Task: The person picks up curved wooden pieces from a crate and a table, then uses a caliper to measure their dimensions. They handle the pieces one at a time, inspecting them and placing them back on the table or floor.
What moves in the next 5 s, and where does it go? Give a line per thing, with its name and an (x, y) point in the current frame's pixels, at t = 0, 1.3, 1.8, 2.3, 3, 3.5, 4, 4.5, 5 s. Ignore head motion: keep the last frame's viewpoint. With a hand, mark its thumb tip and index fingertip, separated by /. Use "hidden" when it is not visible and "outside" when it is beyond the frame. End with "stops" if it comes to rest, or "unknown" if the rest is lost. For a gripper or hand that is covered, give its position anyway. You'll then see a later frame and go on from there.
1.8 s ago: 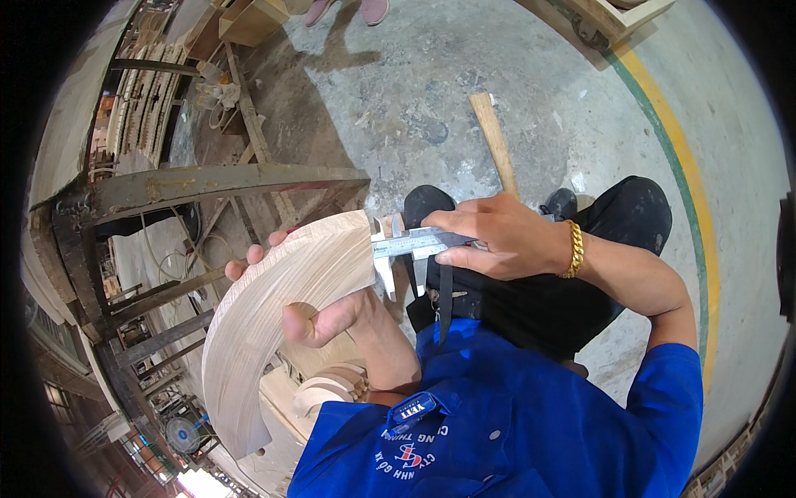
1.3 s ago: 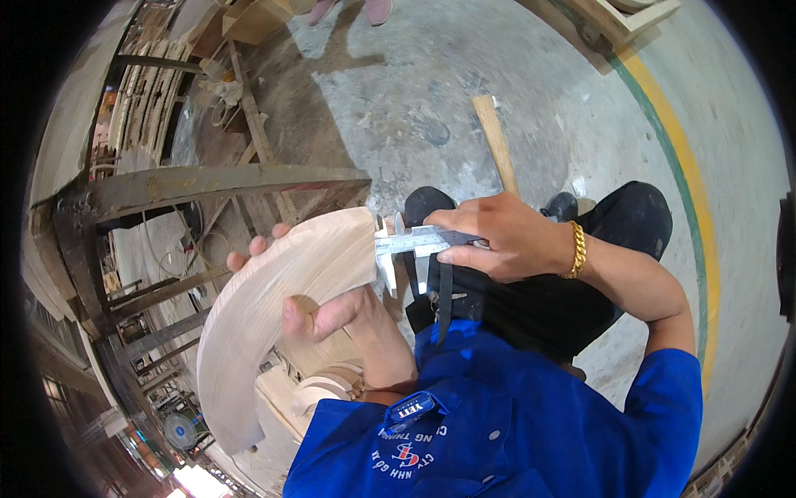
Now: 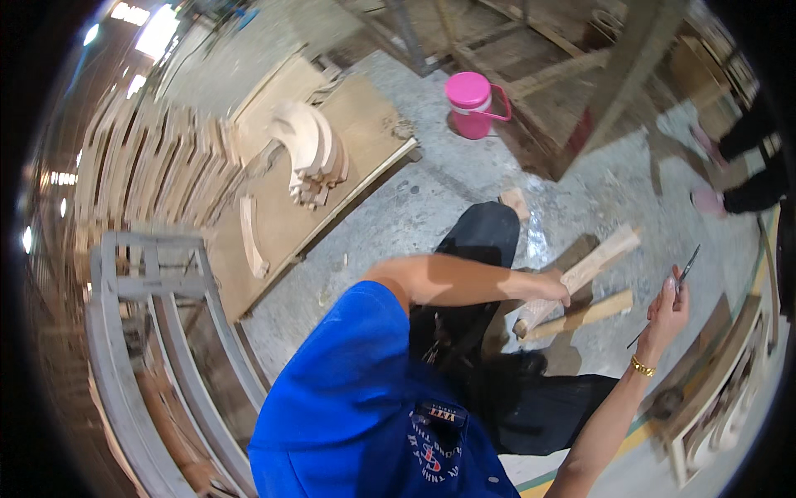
steel vernier caliper: (679, 284) (622, 226) (617, 221) (613, 221) stops
curved wooden piece: (582, 273) (504, 248) stops
left hand: (569, 301)/(567, 289) (487, 245)/(493, 240) (497, 240)/(501, 237) stops
right hand: (668, 276)/(672, 265) (625, 235)/(626, 228) (622, 228)/(623, 218) stops

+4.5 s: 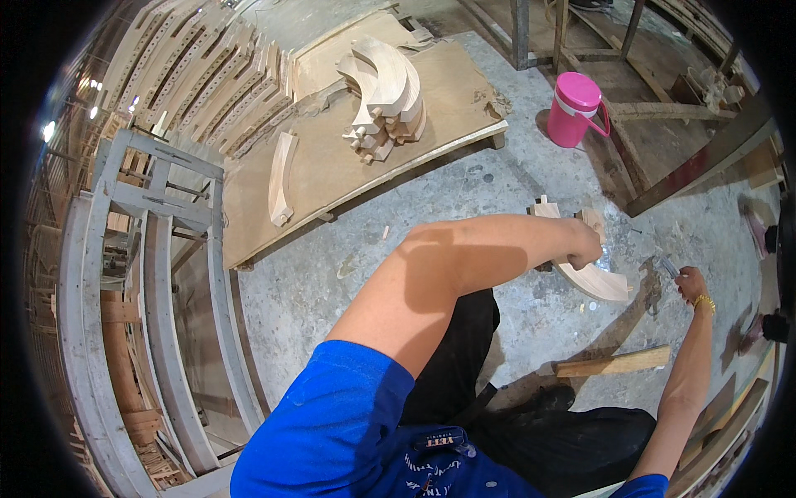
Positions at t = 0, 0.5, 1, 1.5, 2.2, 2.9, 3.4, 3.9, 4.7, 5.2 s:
steel vernier caliper: (672, 270) (672, 269) (672, 273) (670, 271) (667, 270) (668, 266) (666, 266) (674, 186) (714, 208) (718, 212)
curved wooden piece: (576, 270) (575, 270) (577, 272) (582, 266) (581, 267) (584, 266) (586, 267) (599, 228) stops
left hand: (572, 262)/(573, 257) (571, 261)/(572, 257) (576, 263)/(575, 257) (581, 266)/(573, 254) (570, 262)/(565, 256) (571, 262)/(567, 257) (573, 263)/(570, 258) (646, 175)/(643, 187) (669, 192)/(665, 198) (672, 200)/(671, 202)
right hand: (678, 280)/(679, 272) (678, 280)/(679, 271) (678, 281)/(679, 274) (676, 281)/(677, 273) (670, 283)/(674, 271) (670, 281)/(675, 268) (669, 273)/(677, 267) (681, 205)/(685, 178) (720, 243)/(747, 198) (720, 252)/(750, 201)

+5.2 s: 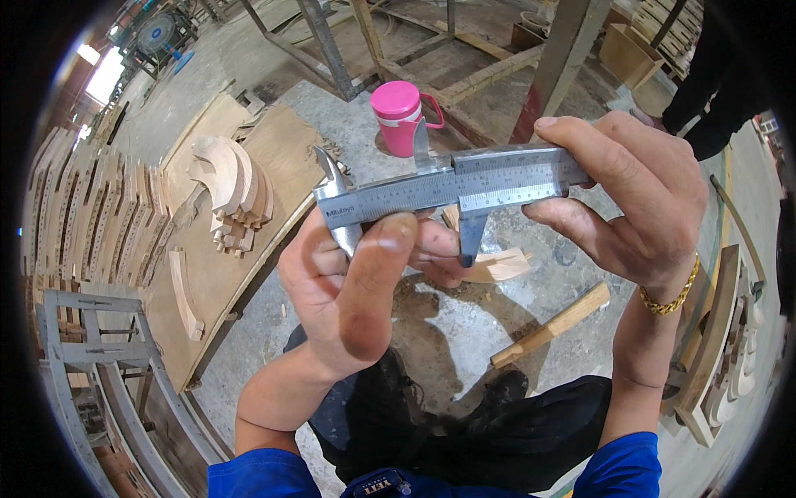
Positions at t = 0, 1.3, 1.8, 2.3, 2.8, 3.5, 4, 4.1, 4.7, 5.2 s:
steel vernier caliper: (495, 178) (546, 364) hidden hidden hidden hidden hidden hidden hidden hidden
left hand: (385, 222)/(419, 208) (451, 340)/(450, 367) unknown
right hand: (542, 214)/(551, 128) (594, 412)/(570, 307) unknown

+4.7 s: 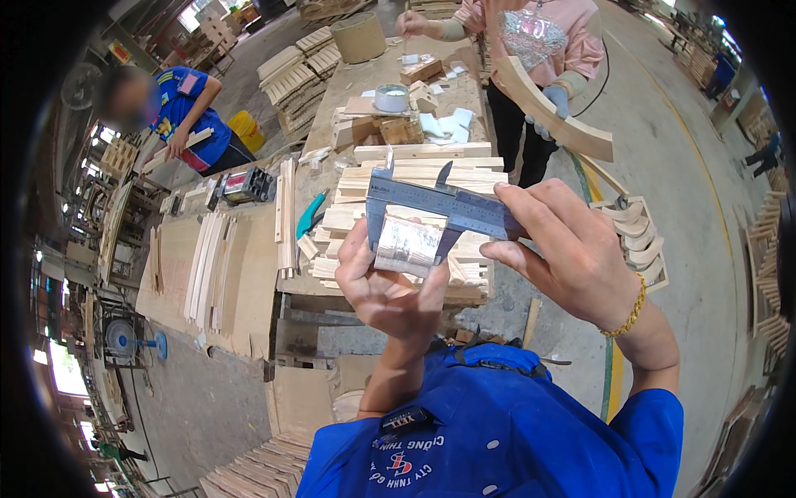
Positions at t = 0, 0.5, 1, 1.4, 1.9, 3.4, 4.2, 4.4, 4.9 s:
steel vernier caliper: (470, 210) (472, 218) (527, 206) (578, 183) (528, 243) (537, 271) (532, 270) stops
small tape-wrapped wooden block: (408, 243) (405, 241) (442, 233) (441, 226) (442, 282) (464, 336) (466, 336) stops
left hand: (446, 255)/(369, 235) (426, 243)/(364, 228) (462, 238)/(420, 212) (449, 236)/(435, 207) (449, 238)/(462, 233) (487, 287)/(501, 294) (488, 289)/(498, 294) (488, 288)/(496, 295) (493, 290)/(492, 291)
right hand: (502, 254)/(507, 193) (500, 251)/(509, 200) (537, 240)/(559, 203) (577, 217)/(597, 182) (559, 262)/(564, 231) (564, 287)/(561, 250) (560, 288)/(559, 248) (556, 289)/(562, 248) (550, 296)/(572, 257)

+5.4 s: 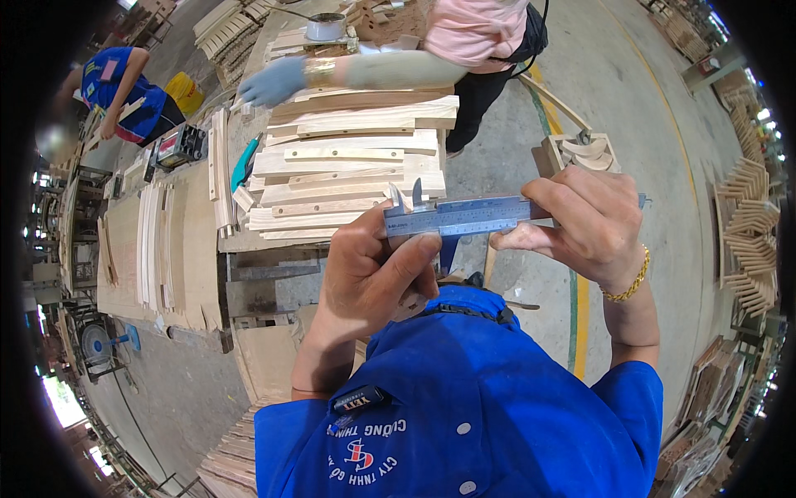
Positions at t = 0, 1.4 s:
steel vernier caliper: (475, 215) (489, 180)
small tape-wrapped wooden block: (409, 303) (381, 291)
left hand: (432, 238)/(432, 237) (390, 234)/(404, 235)
right hand: (504, 243)/(539, 199) (500, 209)/(531, 184)

